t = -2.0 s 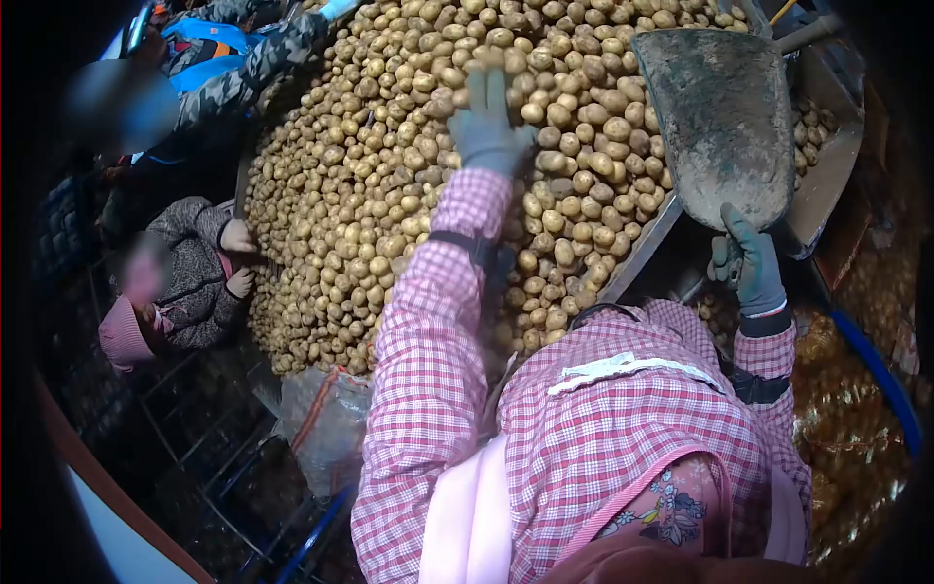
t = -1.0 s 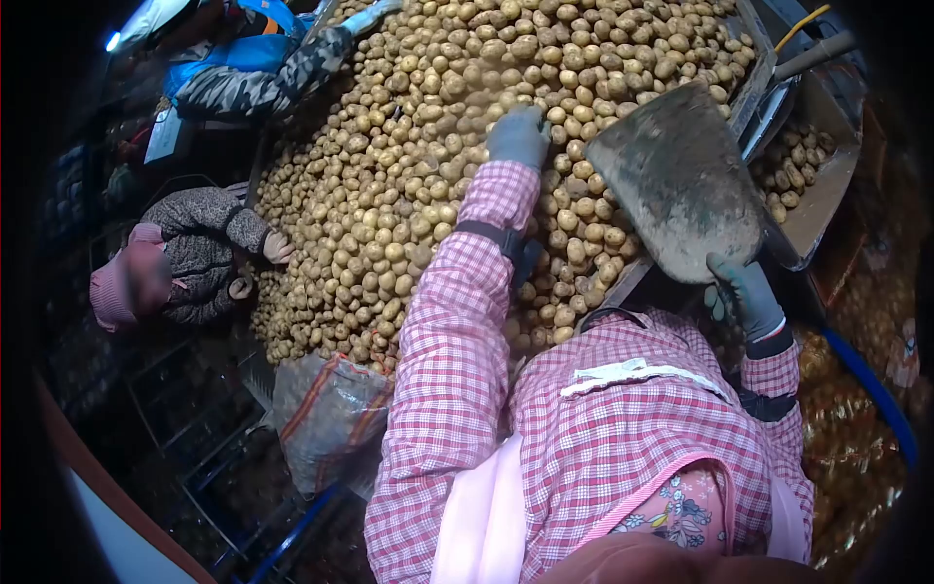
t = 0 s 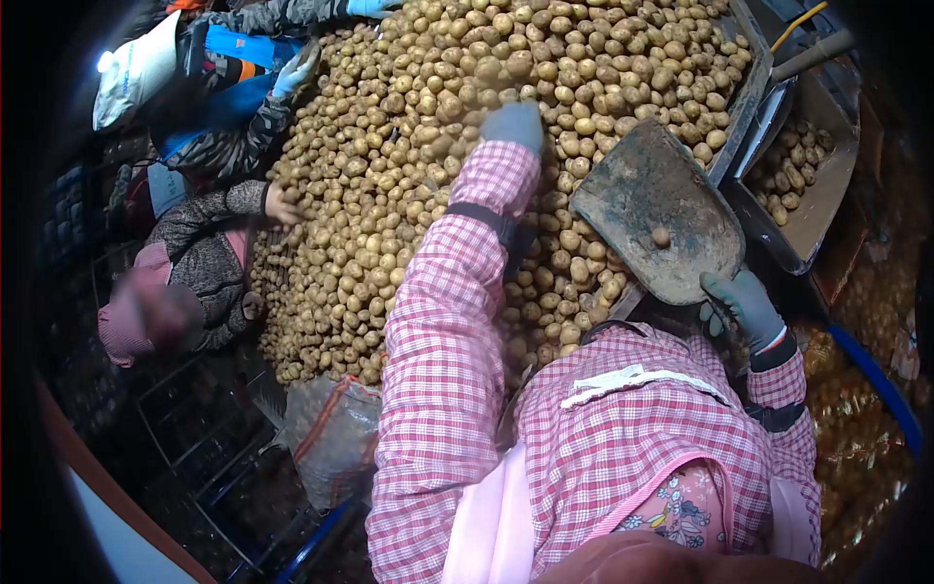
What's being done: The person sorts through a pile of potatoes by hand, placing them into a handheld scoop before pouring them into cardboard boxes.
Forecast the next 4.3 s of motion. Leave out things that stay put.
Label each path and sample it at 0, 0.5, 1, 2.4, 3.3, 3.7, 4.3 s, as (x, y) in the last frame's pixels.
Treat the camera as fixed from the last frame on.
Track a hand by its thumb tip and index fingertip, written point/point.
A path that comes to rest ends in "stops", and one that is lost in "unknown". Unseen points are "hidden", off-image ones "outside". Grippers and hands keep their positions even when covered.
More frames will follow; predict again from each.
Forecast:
worn green scoop: (660, 213) (661, 214) (655, 209) (653, 208) (652, 204) (656, 202) (650, 193)
small oval potato: (661, 237) (649, 236) (648, 218) (645, 217) (644, 212) (648, 210) (639, 198)
small oval potato: hidden (680, 253) (667, 217) (663, 221) (661, 216) (665, 215) (657, 206)
left hand: (529, 124)/(524, 116) (523, 136)/(512, 121) (534, 176)/(522, 157) (475, 175)/(445, 148) (488, 181)/(470, 150) (439, 155)/(441, 146) (428, 276)/(427, 272)
right hand: (708, 275)/(703, 278) (710, 273)/(703, 281) (705, 271)/(699, 284) (702, 265)/(695, 277) (702, 264)/(693, 280) (704, 262)/(697, 283) (694, 256)/(687, 273)

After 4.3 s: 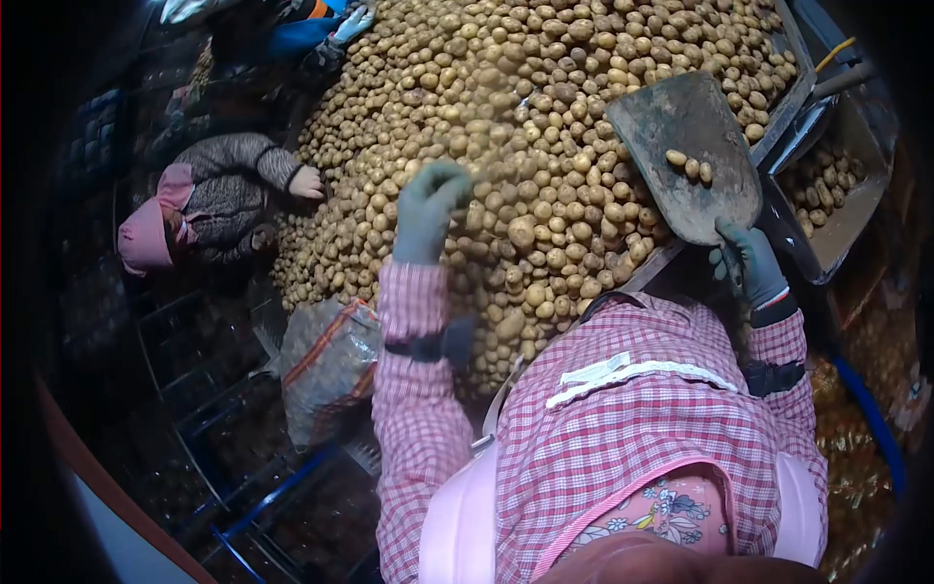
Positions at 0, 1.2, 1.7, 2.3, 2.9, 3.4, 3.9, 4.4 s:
worn green scoop: (686, 155) (416, 310) (440, 310) (450, 279) (442, 312) (468, 285) (472, 284) (484, 278)
small oval potato: (676, 158) (455, 314) (476, 321) (485, 291) (469, 325) (495, 306) (496, 303) (509, 299)
small oval potato: (692, 168) (459, 342) (474, 337) (482, 307) (467, 338) (489, 318) (485, 310) (501, 310)
small oval potato: (706, 172) (469, 326) (490, 333) (499, 305) (482, 337) (506, 319) (506, 320) (516, 315)
left hand: (470, 184)/(469, 181) (462, 357)/(471, 336) (477, 367)/(486, 341) (479, 336)/(489, 318) (464, 362)/(477, 348) (481, 341)/(494, 328) (485, 342)/(497, 330) (495, 340)/(500, 324)
right hand: (723, 218)/(714, 237) (522, 246)/(511, 220) (602, 85)/(593, 73) (581, 188)/(583, 179) (571, 217)/(576, 203) (569, 224)/(576, 209) (573, 178)/(575, 170) (582, 181)/(583, 173)

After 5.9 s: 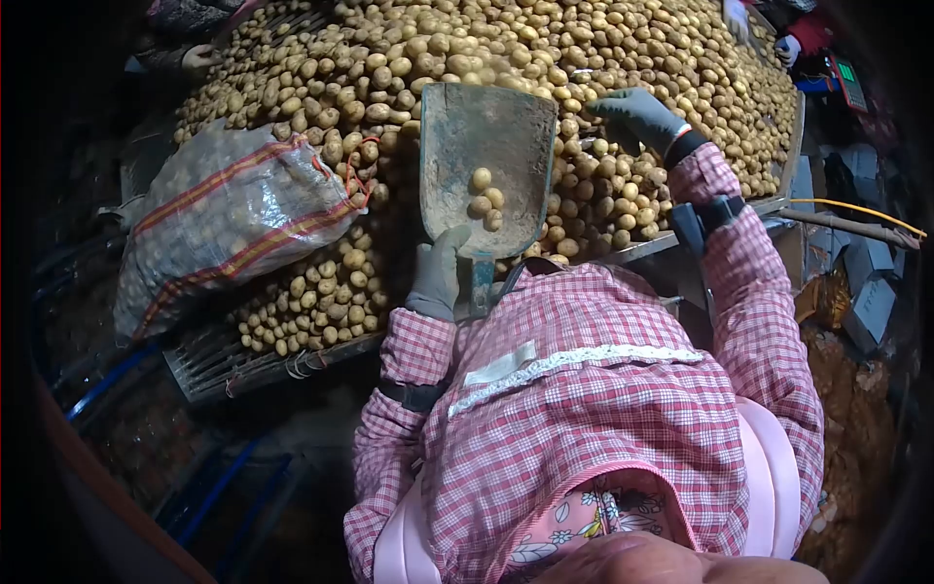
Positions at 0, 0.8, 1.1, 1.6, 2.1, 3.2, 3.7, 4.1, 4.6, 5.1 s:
worn green scoop: (486, 168) (486, 164) (495, 161) (493, 167) (501, 163) (468, 166) (471, 163) (455, 170) (450, 172) (458, 170)
small yellow potato: hidden hidden (532, 137) (517, 195) (523, 191) hidden hidden hidden hidden hidden
right hand: (596, 107)/(596, 119) (616, 133)/(621, 132) (646, 100)/(648, 101) (656, 113)/(660, 112) (613, 88)/(614, 87) (609, 76)/(598, 87) (602, 125)/(590, 112) (651, 65)/(646, 64) (630, 87)/(633, 86) (606, 91)/(608, 88)

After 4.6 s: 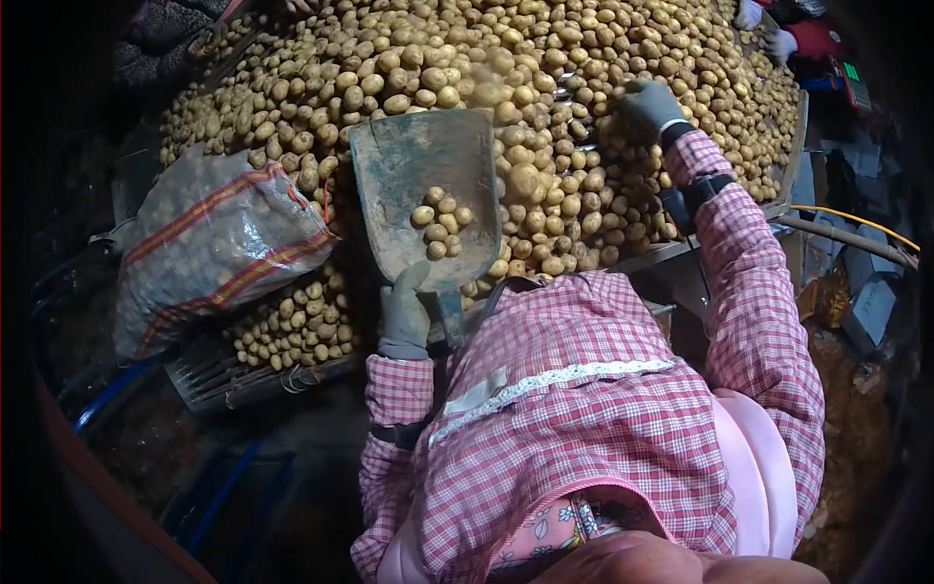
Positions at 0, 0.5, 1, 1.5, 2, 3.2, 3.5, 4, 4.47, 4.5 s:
worn green scoop: (426, 196) (434, 195) (436, 192) (443, 191) (440, 195) (462, 180) (454, 187) (450, 189) (439, 194) (436, 194)
left hand: (422, 267)/(429, 255) (423, 263)/(440, 254) (424, 262)/(445, 257) (425, 259)/(449, 256) (423, 263)/(443, 258) (437, 249)/(458, 247) (437, 257)/(456, 253) (429, 256)/(449, 250) (424, 260)/(446, 254) (424, 261)/(446, 255)
right hand: (621, 93)/(625, 91) (595, 97)/(598, 93) (606, 119)/(613, 114) (599, 125)/(608, 122) (588, 96)/(593, 90) (578, 72)/(565, 68) (564, 65)/(567, 57) (566, 66)/(566, 62) (573, 66)/(574, 63) (575, 66)/(576, 62)

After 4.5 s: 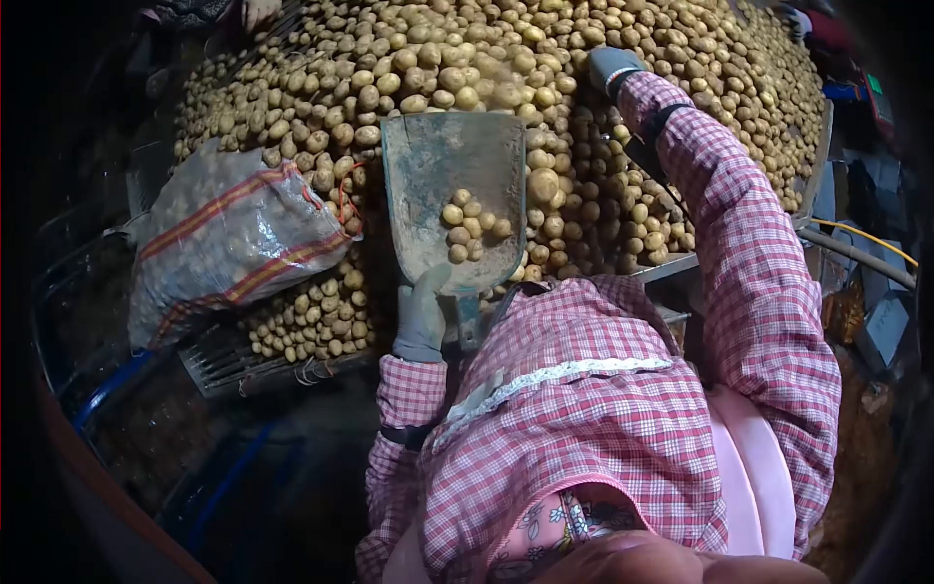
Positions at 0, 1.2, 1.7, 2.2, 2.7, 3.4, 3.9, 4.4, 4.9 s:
worn green scoop: (454, 199) (469, 184) (466, 182) (456, 182) (458, 186) (473, 187) (458, 185) (462, 190) (401, 233)
left hand: (440, 267)/(462, 260) (451, 254)/(466, 245) (450, 255)/(464, 245) (444, 254)/(458, 248) (445, 257)/(460, 249) (455, 260)/(472, 253) (446, 260)/(464, 255) (440, 266)/(456, 253) (386, 304)/(392, 287)
right hand: (599, 67)/(600, 63) (608, 94)/(610, 107) (582, 152)/(565, 148) (624, 150)/(609, 149) (611, 148)/(604, 141) (564, 193)/(566, 176) (592, 140)/(593, 138) (578, 117)/(578, 113) (573, 115)/(574, 109)

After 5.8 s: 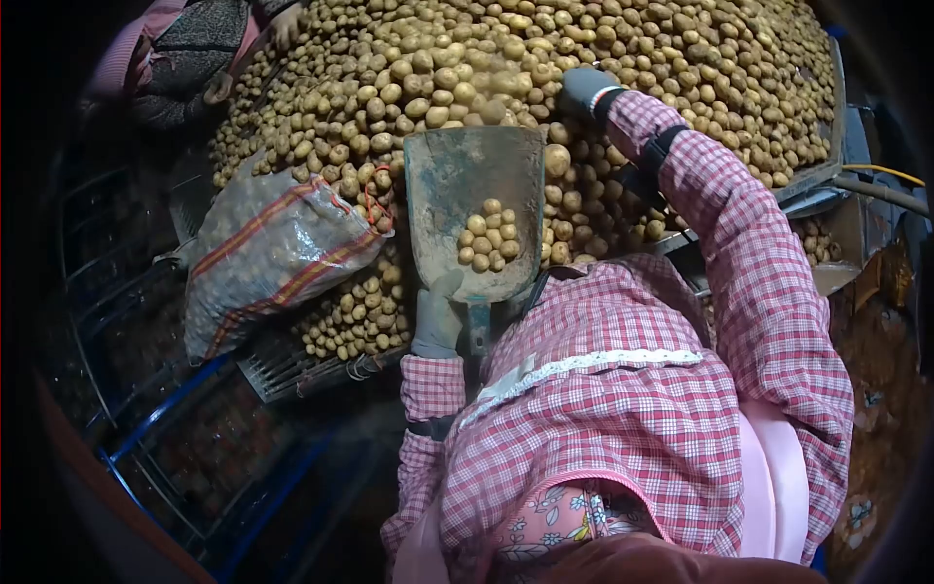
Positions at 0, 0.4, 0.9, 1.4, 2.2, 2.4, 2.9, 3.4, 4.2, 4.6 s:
worn green scoop: (474, 210) (470, 200) (461, 198) (494, 148) (735, 159) (742, 183) (726, 192) (735, 184) (734, 159) (727, 149)
left hand: (453, 268)/(458, 250) (451, 263)/(461, 248) (453, 259)/(467, 242) (482, 220)/(503, 216) (589, 220)/(594, 162) (614, 162)/(633, 115) (556, 22)/outside (605, 86)/(588, 54) (591, 117)/(575, 87) (615, 128)/(611, 78)
right hand: (565, 91)/(572, 84) (581, 101)/(583, 95) (601, 106)/(605, 100) (607, 170)/(597, 176) (748, 224)/(728, 225) (751, 248)/(737, 251) (732, 259)/(722, 259) (734, 248)/(721, 251) (739, 226)/(724, 230) (737, 221)/(722, 224)

